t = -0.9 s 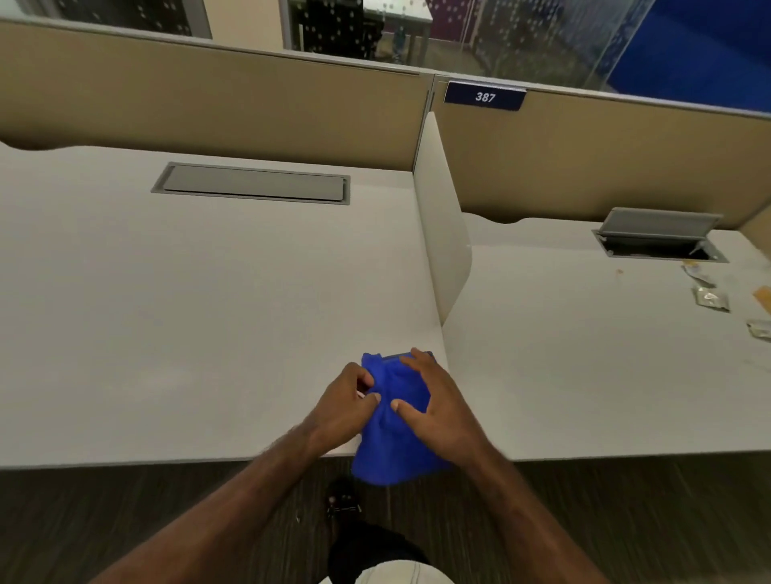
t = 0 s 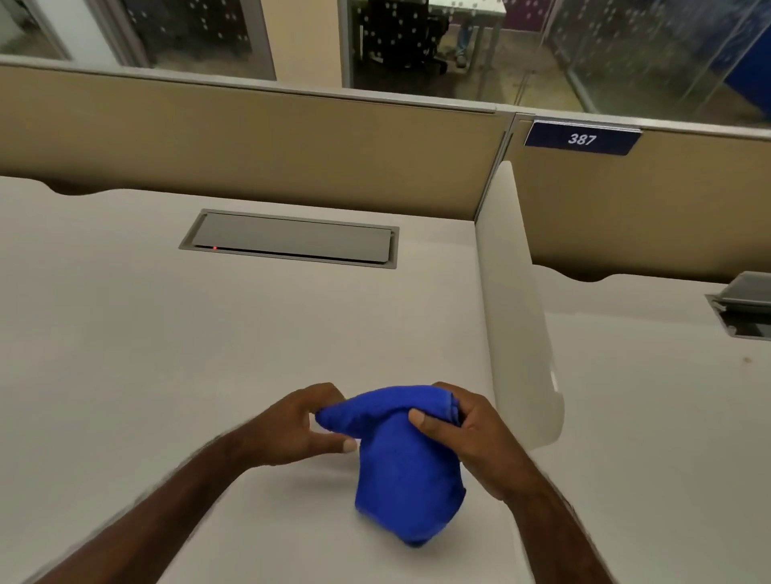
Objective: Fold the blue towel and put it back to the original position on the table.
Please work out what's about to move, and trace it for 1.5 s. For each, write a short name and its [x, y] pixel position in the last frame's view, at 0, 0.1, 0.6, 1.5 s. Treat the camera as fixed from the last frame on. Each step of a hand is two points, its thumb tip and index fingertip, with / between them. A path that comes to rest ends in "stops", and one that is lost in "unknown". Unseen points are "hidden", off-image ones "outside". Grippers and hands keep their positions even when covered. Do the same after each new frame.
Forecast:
blue towel: [405, 458] [407, 416] [405, 296] [422, 247]
left hand: [356, 435]/[355, 415] [357, 397]/[365, 386] [374, 253]/[378, 265] [397, 254]/[375, 238]
right hand: [415, 404]/[410, 403] [421, 370]/[413, 367] [434, 266]/[433, 272] [442, 263]/[469, 259]

